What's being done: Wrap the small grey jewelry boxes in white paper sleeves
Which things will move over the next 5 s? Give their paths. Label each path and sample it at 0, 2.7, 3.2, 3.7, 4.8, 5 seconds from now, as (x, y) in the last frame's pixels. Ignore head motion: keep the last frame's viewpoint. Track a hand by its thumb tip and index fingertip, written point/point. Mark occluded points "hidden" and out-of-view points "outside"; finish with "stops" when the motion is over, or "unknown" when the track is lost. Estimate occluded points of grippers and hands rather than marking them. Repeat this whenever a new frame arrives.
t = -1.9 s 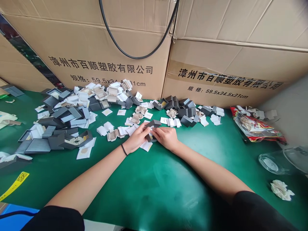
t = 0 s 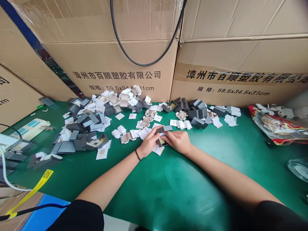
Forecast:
small grey hinged jewelry box: (163, 135) (155, 133) (160, 127) (163, 131) stops
right hand: (163, 137)/(167, 136) (159, 145)/(159, 141) (162, 140)/(164, 134) (167, 130)/(166, 128) (167, 133)/(163, 130) (165, 138)/(162, 135)

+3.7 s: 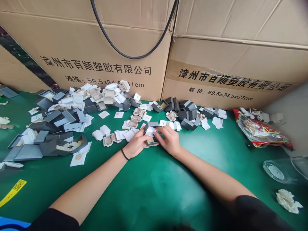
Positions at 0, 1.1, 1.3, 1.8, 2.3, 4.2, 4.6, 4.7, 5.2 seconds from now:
small grey hinged jewelry box: (152, 134) (150, 134) (150, 134) (148, 133) (148, 133) (149, 132) (144, 127) (143, 126) (149, 133)
left hand: (153, 137)/(154, 125) (149, 133)/(151, 127) (147, 129)/(150, 126) (145, 128)/(151, 125) (145, 128)/(151, 125) (148, 127)/(155, 128) (139, 124)/(149, 124) (138, 124)/(144, 120) (143, 127)/(148, 123)
right hand: (156, 133)/(155, 131) (156, 136)/(152, 132) (153, 142)/(151, 138) (149, 144)/(148, 139) (149, 144)/(148, 136) unknown

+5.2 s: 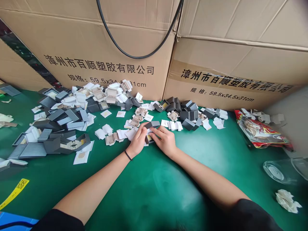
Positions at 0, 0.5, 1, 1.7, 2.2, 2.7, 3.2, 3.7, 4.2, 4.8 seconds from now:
small grey hinged jewelry box: (151, 132) (146, 130) (136, 125) (144, 126) (150, 132) (158, 135) (157, 135) (158, 138) (155, 138) (149, 134)
flat white square card: (149, 117) (149, 117) (149, 117) (160, 130) (162, 128) (158, 132) (158, 132) (159, 134) (155, 133) (150, 129)
left hand: (145, 126)/(150, 123) (139, 124)/(145, 121) (132, 123)/(143, 120) (138, 123)/(150, 123) (146, 124)/(155, 127) (152, 129)/(158, 129) (152, 129)/(159, 129) (154, 132)/(161, 132) (157, 134)/(161, 131) (151, 129)/(159, 129)
right hand: (152, 133)/(149, 129) (155, 132)/(149, 127) (153, 119)/(153, 117) (162, 131)/(161, 129) (167, 129)/(163, 121) (165, 132)/(159, 129) (162, 133)/(157, 129) (163, 131)/(162, 131) (164, 131)/(163, 132) (173, 130)/(172, 122)

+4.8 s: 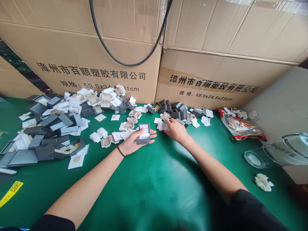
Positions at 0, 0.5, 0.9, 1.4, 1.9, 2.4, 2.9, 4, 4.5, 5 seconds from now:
small grey hinged jewelry box: (143, 134) (140, 132) (140, 131) (141, 132) (140, 131) (143, 137) (146, 142) (144, 134) stops
flat white square card: (144, 129) (141, 127) (141, 126) (142, 127) (138, 124) hidden hidden hidden hidden hidden
folded white box insert: (163, 126) (152, 128) (152, 130) (152, 131) (156, 126) (155, 130) (155, 131) (156, 126) (152, 131) (150, 133)
left hand: (145, 129)/(152, 129) (141, 126)/(147, 124) (141, 126)/(146, 125) (142, 127)/(148, 126) (139, 124)/(143, 122) (146, 132)/(149, 128) (149, 136)/(153, 131) (145, 132)/(143, 126) (151, 137)/(142, 128) (152, 137)/(144, 130)
right hand: (166, 130)/(164, 122) (156, 133)/(153, 123) (155, 135)/(152, 124) (153, 137)/(151, 126) (157, 132)/(156, 120) (155, 134)/(152, 125) (155, 135)/(152, 126) (157, 132)/(155, 122) (152, 137)/(152, 125) (150, 139)/(148, 129)

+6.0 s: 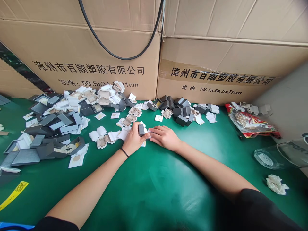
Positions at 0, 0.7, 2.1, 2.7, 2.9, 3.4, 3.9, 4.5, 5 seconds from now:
folded white box insert: (148, 133) (148, 133) (152, 136) (151, 135) (150, 135) hidden hidden (151, 143) (154, 136)
left hand: (150, 134)/(142, 127) (149, 133)/(142, 127) (153, 138)/(145, 129) (152, 138)/(146, 129) (151, 138)/(146, 130) (146, 134)/(147, 130) (147, 136)/(149, 131) (150, 138)/(149, 131) (152, 135)/(149, 124)
right hand: (151, 141)/(148, 136) (152, 140)/(150, 138) (149, 140)/(147, 135) (150, 140)/(149, 140) (149, 141)/(149, 141) (149, 142)/(149, 144) (149, 143)/(147, 144) (149, 144)/(149, 145) (150, 138)/(151, 138)

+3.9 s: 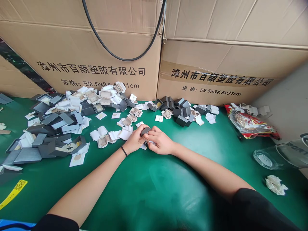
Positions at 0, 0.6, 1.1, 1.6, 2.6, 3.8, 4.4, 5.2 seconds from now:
small grey hinged jewelry box: (146, 135) (147, 135) (149, 132) (148, 131) (148, 132) (153, 132) (153, 133) (153, 135)
folded white box insert: hidden (152, 143) (154, 136) (150, 135) (151, 138) (153, 138) (153, 140) (156, 142)
left hand: (148, 135)/(149, 131) (150, 138)/(150, 131) (152, 135)/(150, 124) (150, 133)/(148, 123) (148, 134)/(148, 126) (150, 132)/(151, 131) stops
right hand: (150, 143)/(148, 144) (150, 143)/(149, 145) (150, 138)/(151, 138) (152, 139)/(149, 136) (153, 136)/(151, 138) (155, 131)/(156, 132) (154, 131)/(156, 134) (152, 133)/(154, 135)

